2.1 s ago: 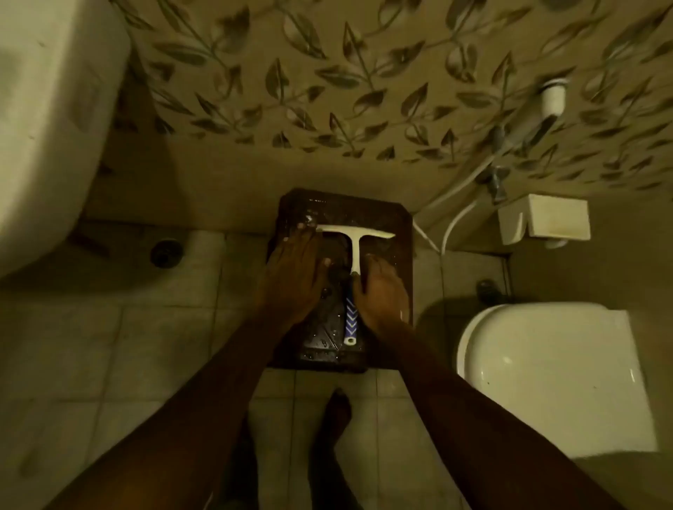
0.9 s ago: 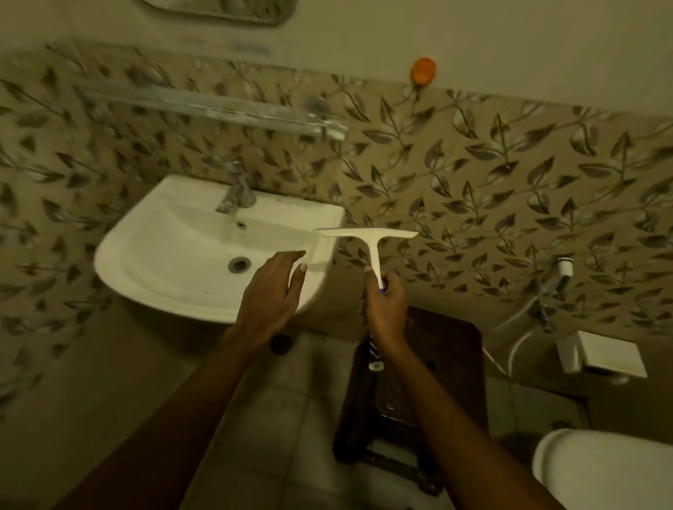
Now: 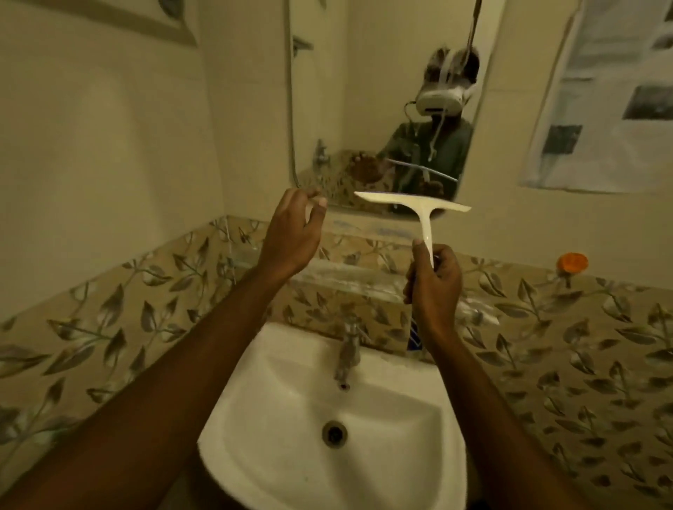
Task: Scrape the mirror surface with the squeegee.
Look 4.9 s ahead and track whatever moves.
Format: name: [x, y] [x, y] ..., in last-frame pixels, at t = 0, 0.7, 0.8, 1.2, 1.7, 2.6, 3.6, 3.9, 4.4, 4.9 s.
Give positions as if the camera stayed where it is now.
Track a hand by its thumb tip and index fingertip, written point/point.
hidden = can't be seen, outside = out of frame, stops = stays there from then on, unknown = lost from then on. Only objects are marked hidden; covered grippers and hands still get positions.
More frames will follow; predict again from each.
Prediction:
white squeegee with blue striped handle: [427, 233] [402, 90] [408, 72] outside outside outside [453, 5] outside outside outside
left hand: [321, 199]/[320, 193] [297, 33]/[280, 26] [298, 26]/[283, 26] [278, 16]/[292, 42] [282, 16]/[293, 46] [279, 16]/[293, 45] [278, 15]/[292, 44] [279, 16]/[292, 47] stops
right hand: [421, 242]/[414, 257] [394, 91]/[384, 106] [399, 74]/[392, 89] outside outside outside outside/[437, 23] outside outside outside/[448, 11]

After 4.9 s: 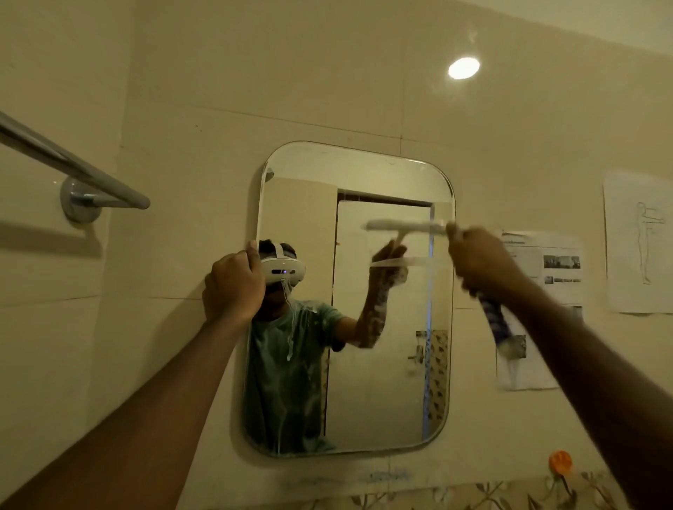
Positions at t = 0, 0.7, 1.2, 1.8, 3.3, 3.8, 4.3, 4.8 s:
white squeegee with blue striped handle: [461, 242] [461, 248] [438, 346] [444, 392] [447, 365] [447, 429] [436, 476] [432, 492]
left hand: [251, 239]/[252, 266] [251, 244]/[250, 269] [250, 256]/[249, 282] [250, 273]/[247, 297] [244, 304]/[245, 323] stops
right hand: [446, 223]/[448, 259] [448, 231]/[446, 262] [432, 338]/[426, 373] [439, 381]/[431, 415] [444, 356]/[437, 388] [441, 426]/[439, 467] [434, 474]/outside [433, 491]/outside

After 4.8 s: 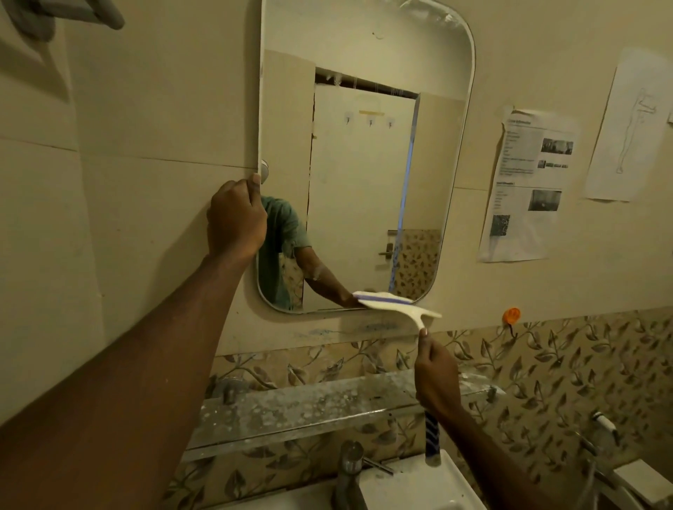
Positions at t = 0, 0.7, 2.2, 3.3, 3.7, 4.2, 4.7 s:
white squeegee with blue striped handle: [423, 332] [437, 163] [425, 151] [421, 65] [400, 196] [387, 245] [395, 226]
left hand: [251, 172]/[251, 194] [250, 61]/[257, 100] [252, 80]/[254, 98] [251, 83]/[252, 102] [248, 127]/[252, 146] [255, 149]/[254, 169] [246, 150]/[257, 180]
right hand: [424, 331]/[415, 362] [437, 152]/[426, 194] [414, 136]/[412, 173] [417, 41]/[406, 85] [400, 188]/[393, 230] [387, 244]/[374, 278] [393, 227]/[380, 262]

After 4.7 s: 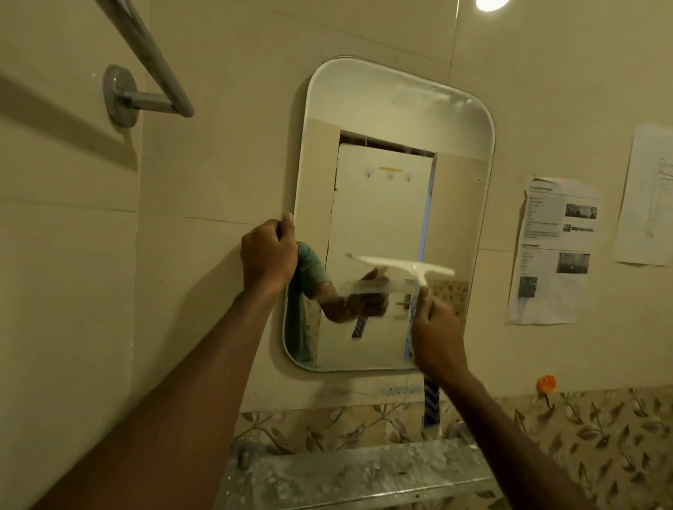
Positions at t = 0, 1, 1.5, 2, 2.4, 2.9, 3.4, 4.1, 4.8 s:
white squeegee with blue striped handle: [423, 287] [423, 294] [416, 371] [408, 391] [415, 357] [415, 409] [426, 192] [369, 226] [375, 216]
left hand: [284, 213]/[291, 239] [281, 230]/[288, 255] [283, 231]/[289, 255] [283, 228]/[290, 254] [285, 229]/[288, 256] [286, 227]/[289, 257] [269, 230]/[290, 260] [269, 235]/[287, 261] [272, 236]/[293, 260]
right hand: [420, 289]/[407, 323] [421, 292]/[410, 328] [415, 372]/[408, 407] [409, 396]/[400, 433] [414, 361]/[404, 392] [418, 412]/[412, 449] [430, 175]/[408, 213] [363, 222]/[353, 257] [370, 203]/[361, 241]

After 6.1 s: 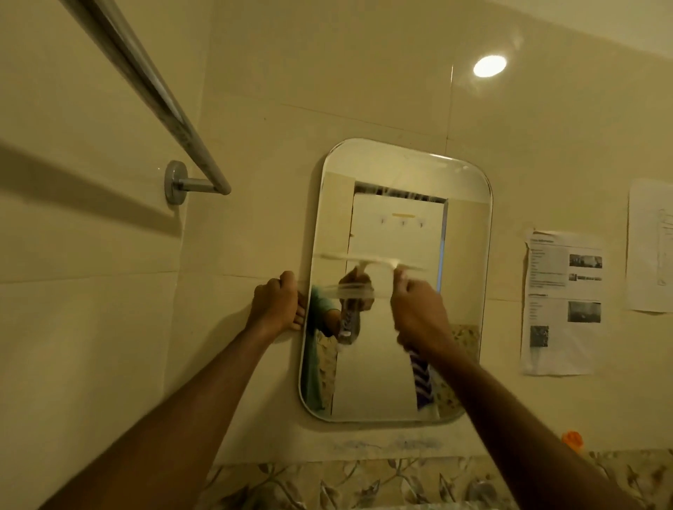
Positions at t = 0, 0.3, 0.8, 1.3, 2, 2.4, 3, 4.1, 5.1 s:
white squeegee with blue striped handle: [400, 280] [442, 179] [386, 296] [367, 352] [364, 374] [357, 413] [359, 430] [367, 431] [374, 448]
left hand: [286, 272]/[304, 302] [287, 208]/[310, 232] [292, 203]/[315, 233] [294, 213]/[314, 241] [296, 255]/[305, 285] [296, 261]/[305, 290] [293, 273]/[302, 301] [290, 275]/[305, 304] [290, 274]/[305, 306]
right hand: [396, 266]/[388, 303] [438, 159]/[430, 188] [377, 292]/[376, 320] [362, 349]/[355, 383] [362, 369]/[352, 406] [354, 412]/[344, 448] [356, 433]/[348, 469] [365, 435]/[360, 472] [373, 451]/[365, 491]

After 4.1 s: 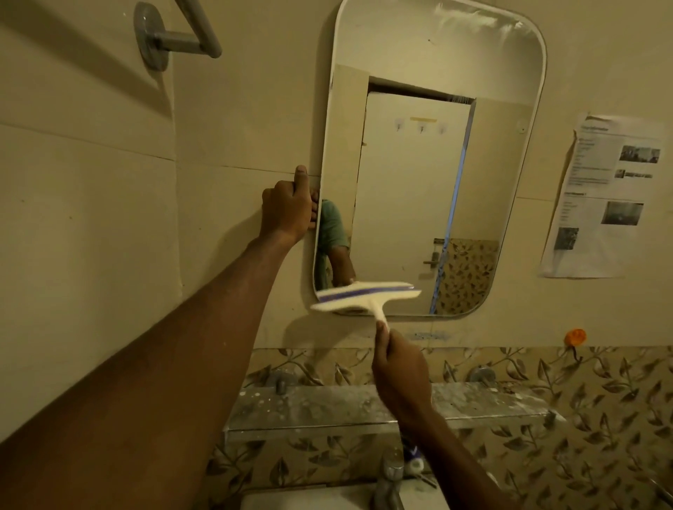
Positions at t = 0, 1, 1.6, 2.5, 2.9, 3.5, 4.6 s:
white squeegee with blue striped handle: [381, 321] [386, 335] [404, 353] [444, 239] [439, 91] [428, 37] [527, 34]
left hand: [299, 166]/[316, 200] [299, 165]/[317, 203] [298, 165]/[317, 201] [307, 162]/[319, 201] [306, 66]/[321, 117] [304, 22]/[337, 84] [324, 51]/[336, 81]
right hand: [378, 324]/[372, 354] [386, 338]/[377, 370] [405, 356]/[393, 388] [441, 242]/[429, 272] [435, 83]/[429, 127] [424, 22]/[412, 77] [525, 15]/[503, 70]

